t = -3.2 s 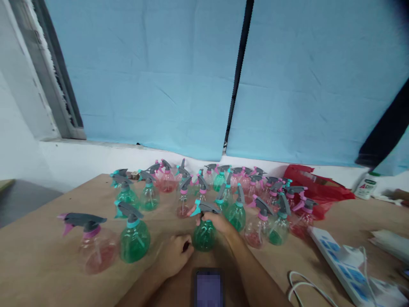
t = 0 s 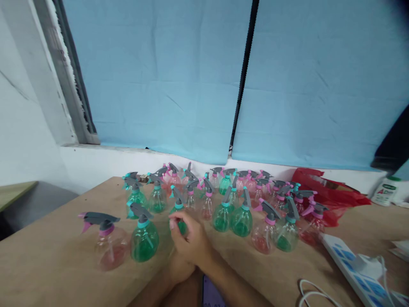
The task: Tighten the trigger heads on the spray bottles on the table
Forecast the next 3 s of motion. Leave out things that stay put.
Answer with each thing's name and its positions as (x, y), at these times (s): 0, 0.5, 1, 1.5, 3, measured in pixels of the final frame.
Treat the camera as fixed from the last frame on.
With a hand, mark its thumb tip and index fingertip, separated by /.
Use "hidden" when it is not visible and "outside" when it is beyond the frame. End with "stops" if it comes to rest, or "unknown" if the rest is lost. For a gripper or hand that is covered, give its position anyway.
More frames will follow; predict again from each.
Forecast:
green spray bottle: (144, 237) (146, 238) (212, 232) (219, 236) (219, 239)
right hand: (172, 225)/(166, 218) (147, 220)/(149, 224) (213, 206)/(213, 210) (213, 220)/(216, 214) (215, 225)/(211, 223)

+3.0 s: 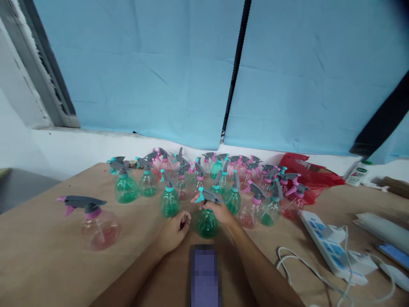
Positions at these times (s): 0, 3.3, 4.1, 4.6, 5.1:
green spray bottle: (207, 218) (149, 206) stops
pink spray bottle: (99, 226) (203, 215) (209, 219) stops
right hand: (204, 206)/(200, 204) (198, 183)/(206, 184) (206, 207)/(199, 201) (204, 205)/(199, 201) (206, 208)/(201, 206)

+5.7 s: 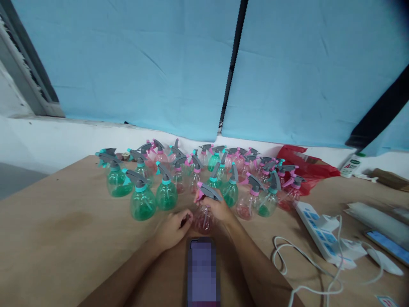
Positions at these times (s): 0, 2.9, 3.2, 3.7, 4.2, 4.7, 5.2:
pink spray bottle: (204, 214) hidden (106, 220) stops
green spray bottle: (231, 190) (228, 195) (233, 207) (203, 208) (203, 211) (205, 214) (204, 214)
right hand: (201, 202)/(197, 200) (234, 180)/(236, 181) (236, 181)/(237, 181) (215, 196)/(214, 191) (194, 199)/(192, 189) (201, 201)/(193, 196) (202, 202)/(194, 199)

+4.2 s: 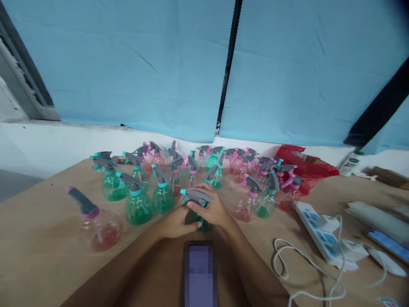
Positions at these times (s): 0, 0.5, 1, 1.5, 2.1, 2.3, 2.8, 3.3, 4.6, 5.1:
green spray bottle: (200, 215) (202, 218) (201, 219) (201, 220) (201, 220) (201, 220) (215, 214) (226, 199) stops
pink spray bottle: (246, 204) (246, 204) (246, 204) (246, 204) (246, 204) (246, 204) (246, 204) (246, 204) (248, 209) (208, 220)
left hand: (200, 224)/(203, 204) (185, 212)/(191, 202) (188, 211)/(186, 219) stops
right hand: (190, 203)/(189, 193) (198, 205)/(189, 200) (199, 206)/(190, 203) (200, 205)/(194, 204) (199, 205)/(192, 202) (200, 205)/(194, 203) (219, 191)/(215, 185) (227, 184)/(227, 178) (256, 189)/(252, 177) (211, 194)/(203, 182)

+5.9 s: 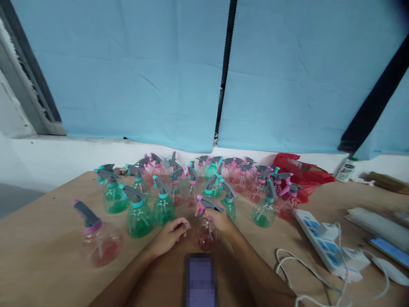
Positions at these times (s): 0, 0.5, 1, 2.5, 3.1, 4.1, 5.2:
green spray bottle: (163, 206) (163, 206) (163, 206) (168, 208) (182, 216) (202, 229) (203, 229)
pink spray bottle: (206, 229) (204, 231) (203, 231) (258, 223) hidden (245, 215) (245, 215)
left hand: (191, 224)/(188, 232) (191, 224)/(188, 232) (190, 225)/(188, 233) (175, 213)/(163, 199) (183, 219)/(173, 206) (191, 230)/(194, 225) (186, 219)/(177, 230)
right hand: (204, 214)/(198, 214) (203, 215)/(196, 213) (202, 215)/(194, 213) (259, 193)/(261, 195) unknown

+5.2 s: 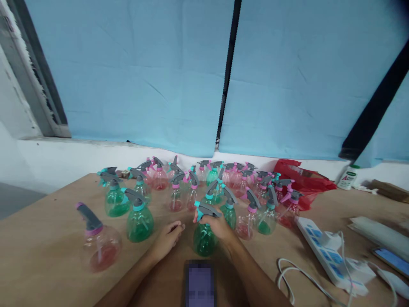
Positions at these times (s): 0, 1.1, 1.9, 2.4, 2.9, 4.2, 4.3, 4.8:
green spray bottle: (204, 235) (202, 232) (172, 213) (164, 209) (161, 211) stops
green spray bottle: (209, 199) (209, 199) (207, 208) (206, 207) (201, 213) (203, 233) stops
left hand: (187, 224)/(178, 235) (194, 242)/(194, 224) (177, 220)/(166, 206) (167, 216)/(160, 199) (178, 228)/(179, 220) (188, 238)/(187, 244) stops
right hand: (200, 217)/(194, 218) (205, 214)/(206, 209) (206, 210)/(205, 196) (203, 211)/(200, 195) (197, 210)/(198, 207) (203, 216)/(196, 218) stops

